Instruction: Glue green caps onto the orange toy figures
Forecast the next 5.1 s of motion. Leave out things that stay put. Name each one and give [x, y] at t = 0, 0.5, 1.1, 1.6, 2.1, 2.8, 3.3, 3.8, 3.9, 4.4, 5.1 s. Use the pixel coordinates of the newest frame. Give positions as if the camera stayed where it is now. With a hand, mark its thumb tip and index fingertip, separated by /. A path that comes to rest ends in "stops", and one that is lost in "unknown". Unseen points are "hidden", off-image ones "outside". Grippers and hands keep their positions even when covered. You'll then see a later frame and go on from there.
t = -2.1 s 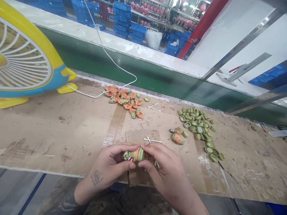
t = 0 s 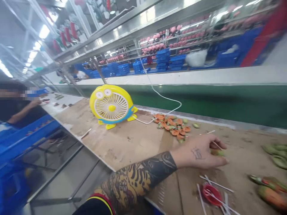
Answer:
orange toy figure with green cap: [217, 153] [231, 148] stops
orange toy figure: hidden hidden [168, 162] [172, 170] [188, 188] [188, 188] [187, 186] [187, 187] [188, 188] [184, 184] [183, 185]
white cotton swab: hidden [220, 201] [225, 201] [218, 196] [231, 201] [229, 195] [226, 196] [210, 196] [214, 197] [215, 195] [208, 197]
left hand: [240, 168]/[226, 151] [196, 135]/[198, 131] [173, 161]/[172, 160] [178, 168]/[178, 165] [188, 189]/[192, 186] [188, 191]/[194, 184] [187, 189]/[189, 183] [186, 191]/[190, 182] [185, 190]/[192, 183] [184, 188]/[185, 173] [185, 189]/[191, 182]

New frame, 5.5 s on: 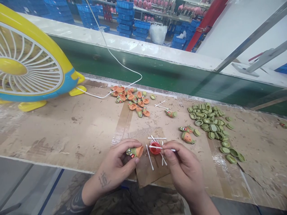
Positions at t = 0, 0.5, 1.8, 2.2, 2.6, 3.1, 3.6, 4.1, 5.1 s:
orange toy figure: [135, 152] [134, 149] [137, 150] [134, 144] [134, 147] [132, 149] [132, 150] [130, 154] [119, 150]
green cap: hidden hidden hidden [230, 150] [211, 146] [194, 146] [188, 153] [138, 153] [119, 149]
left hand: [138, 156]/[142, 147] [138, 156]/[135, 147] [137, 157]/[136, 141] [131, 144]/[132, 138] [132, 148]/[133, 139] [132, 150]/[133, 146] [132, 154]/[133, 145] [133, 161]/[134, 147] [120, 144]/[125, 140]
right hand: [165, 150]/[161, 152] [164, 148]/[160, 151] [164, 147]/[160, 148] [220, 145]/[220, 141] [209, 148]/[207, 140] [192, 147]/[195, 149] [187, 155]/[185, 147] [140, 159]/[138, 149] [179, 147]/[178, 136]

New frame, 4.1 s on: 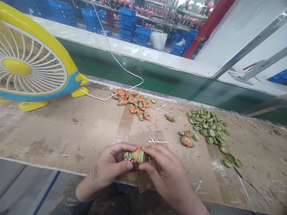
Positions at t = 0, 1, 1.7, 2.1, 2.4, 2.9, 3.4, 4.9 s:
orange toy figure: [134, 156] [122, 153] [124, 148] [121, 148] [120, 147] [124, 147] [174, 130] [172, 135]
green cap: [142, 156] [123, 152] [121, 148] [118, 147] [117, 147] [121, 147] [176, 130] [174, 132]
left hand: [136, 164]/[137, 150] [123, 146]/[128, 143] [120, 145]/[120, 138] [118, 145]/[117, 138] [117, 145]/[115, 138] [114, 141]/[121, 133] [174, 137]/[176, 131] [141, 156]/[142, 145]
right hand: [142, 163]/[140, 152] [180, 151]/[179, 140] [190, 152]/[186, 148] [188, 152]/[185, 148] [188, 151]/[184, 149] [187, 152]/[184, 149] [189, 149]/[183, 148] [163, 151]/[158, 153]

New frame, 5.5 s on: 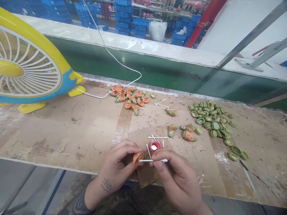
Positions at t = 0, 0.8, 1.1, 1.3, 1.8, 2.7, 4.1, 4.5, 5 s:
orange toy figure: [138, 159] [139, 155] [140, 155] [140, 155] [138, 155] [136, 154] [131, 149] [132, 151] [132, 153]
white cotton swab: [153, 161] [159, 146] [164, 147] [163, 154] [157, 156] [165, 150] [160, 146] [150, 149] [148, 151]
left hand: [141, 157]/[144, 154] [140, 158]/[142, 149] [140, 157]/[142, 150] [140, 158]/[142, 152] [139, 160]/[143, 148] [136, 157]/[142, 149] [136, 154]/[135, 146] [136, 154]/[136, 150] [131, 149]/[137, 140]
right hand: [155, 162]/[152, 165] [160, 147]/[155, 149] [166, 148]/[162, 149] [166, 156]/[163, 155] [159, 159]/[155, 161] [167, 152]/[163, 152] [162, 146]/[158, 149] [151, 149]/[148, 154] [151, 151]/[147, 155]

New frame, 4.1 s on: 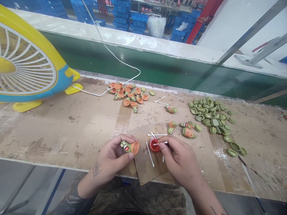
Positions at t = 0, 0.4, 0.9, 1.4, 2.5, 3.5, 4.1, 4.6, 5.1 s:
orange toy figure: [130, 147] [132, 148] [132, 150] [133, 151] [133, 147] [134, 150] [131, 155] [129, 170] [133, 161]
green cap: hidden hidden hidden hidden [234, 147] [190, 150] [138, 154] [137, 167] [142, 160]
white cotton swab: [160, 143] [149, 147] [148, 148] [148, 149] [162, 144] stops
left hand: [136, 152]/[135, 144] [135, 152]/[136, 147] [131, 146]/[137, 138] [132, 148]/[137, 138] [132, 140]/[133, 138] [138, 156]/[137, 145] [138, 166]/[133, 153] [139, 175]/[134, 167] [137, 174]/[138, 150]
right hand: [162, 144]/[158, 147] [151, 146]/[148, 152] [150, 148]/[147, 153] [151, 149]/[147, 155] [229, 147]/[224, 143] [190, 154]/[189, 144] [144, 158]/[135, 150] [147, 170]/[133, 165] [146, 165]/[135, 158]

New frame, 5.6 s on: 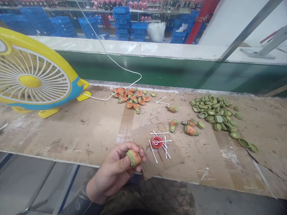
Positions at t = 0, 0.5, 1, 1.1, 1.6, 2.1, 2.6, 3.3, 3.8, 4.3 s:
orange toy figure: [135, 158] [148, 124] [161, 112] stops
green cap: [131, 158] [151, 124] [163, 113] stops
orange toy figure: [137, 109] [137, 109] [138, 118] [139, 120] [140, 130] [141, 145] [142, 148] [142, 146] [142, 147] [137, 142]
white cotton swab: [164, 141] [164, 141] [163, 144] [162, 143] [163, 143] [169, 142] [156, 148] [163, 141] [158, 145] [163, 141]
left hand: [133, 159]/[138, 152] [155, 129]/[156, 124] [148, 109]/[146, 104] [142, 108]/[138, 104] [145, 134]/[143, 127] [143, 149]/[144, 141] [144, 150]/[147, 146] [143, 150]/[144, 144] [143, 151]/[146, 144] [139, 146]/[142, 138]

